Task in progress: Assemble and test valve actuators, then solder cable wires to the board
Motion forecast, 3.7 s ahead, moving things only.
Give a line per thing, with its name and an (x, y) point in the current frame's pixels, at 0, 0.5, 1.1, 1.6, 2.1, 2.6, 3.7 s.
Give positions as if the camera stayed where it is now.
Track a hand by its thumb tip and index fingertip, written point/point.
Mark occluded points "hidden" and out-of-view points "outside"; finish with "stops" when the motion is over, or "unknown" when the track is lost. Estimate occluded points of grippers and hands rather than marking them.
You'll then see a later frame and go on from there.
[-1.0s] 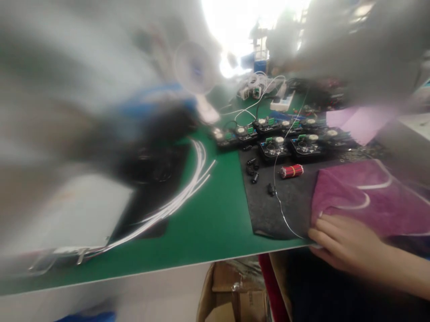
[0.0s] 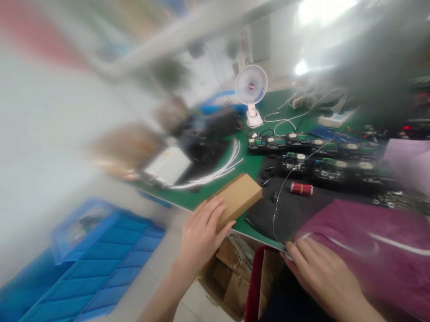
small brown cardboard box: (235, 200) (260, 209) (278, 216) (287, 229) hidden (243, 211) (236, 196)
left hand: (229, 222)/(226, 205) (223, 210)/(218, 190) (232, 200)/(222, 187) (203, 177)/(199, 178) (190, 160)/(189, 165) (188, 157)/(184, 151) (204, 189)/(202, 183)
right hand: (294, 255)/(288, 250) (292, 255)/(288, 249) (290, 255)/(288, 250) (290, 254)/(288, 249) (291, 254)/(289, 248) (291, 254)/(289, 249) (332, 307)/(319, 292)

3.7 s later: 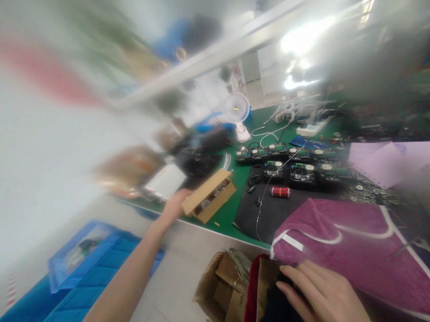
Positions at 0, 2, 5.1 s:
right hand: (292, 283)/(286, 275) (386, 280)/(363, 276) unknown

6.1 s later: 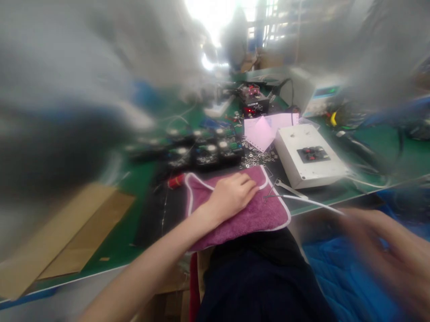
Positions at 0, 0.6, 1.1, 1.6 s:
purple cloth with white trim: (239, 207) (235, 204) (229, 207) (228, 208)
white cable with stripped wires: (322, 206) (293, 197) (247, 201) (253, 194)
left hand: (255, 189)/(252, 187) (197, 189)/(191, 170) (180, 196)/(189, 195) (209, 183)/(210, 181)
right hand: (349, 229)/(341, 218) (309, 210)/(306, 204) (258, 205)/(255, 195) (265, 202)/(262, 195)

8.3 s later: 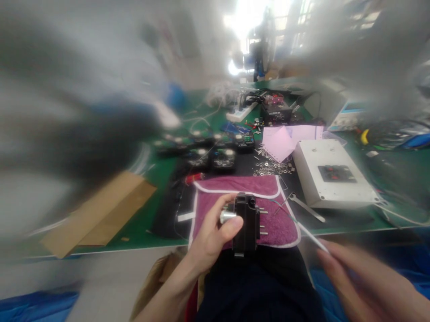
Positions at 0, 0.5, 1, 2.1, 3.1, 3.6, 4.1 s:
white cable with stripped wires: (314, 240) (294, 242) (290, 243) (291, 212) (291, 211) (293, 207) (293, 204)
black valve actuator with circuit board: (245, 224) (241, 232) (240, 225) (255, 199) (258, 202) stops
left hand: (241, 217)/(240, 197) (239, 228)/(232, 198) (247, 240)/(230, 198) (257, 209)/(240, 168) (263, 213)/(242, 173) (266, 214)/(243, 173) (265, 217)/(242, 175)
right hand: (330, 256)/(321, 248) (308, 268)/(297, 247) (309, 270)/(297, 246) (294, 223)/(288, 220) (291, 219)/(287, 210) (294, 217)/(291, 207) (292, 213)/(285, 207)

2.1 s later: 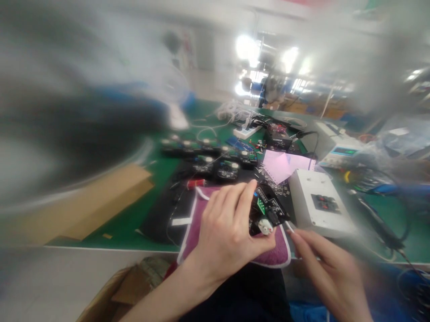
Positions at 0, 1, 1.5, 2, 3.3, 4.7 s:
white cable with stripped wires: (292, 231) (290, 230) (293, 227) (294, 224) (295, 224) (269, 222)
black valve actuator with circuit board: (267, 213) (267, 216) (268, 217) (268, 219) (268, 220) (250, 220)
left hand: (265, 223)/(258, 183) (268, 228)/(256, 188) (271, 229)/(258, 188) (271, 232)/(258, 190) (273, 233)/(258, 192) (240, 214)/(244, 208)
right hand: (294, 242)/(288, 238) (290, 238)/(287, 229) (293, 236)/(291, 227) (293, 232)/(287, 226) (293, 232)/(287, 223) (270, 226)/(266, 225)

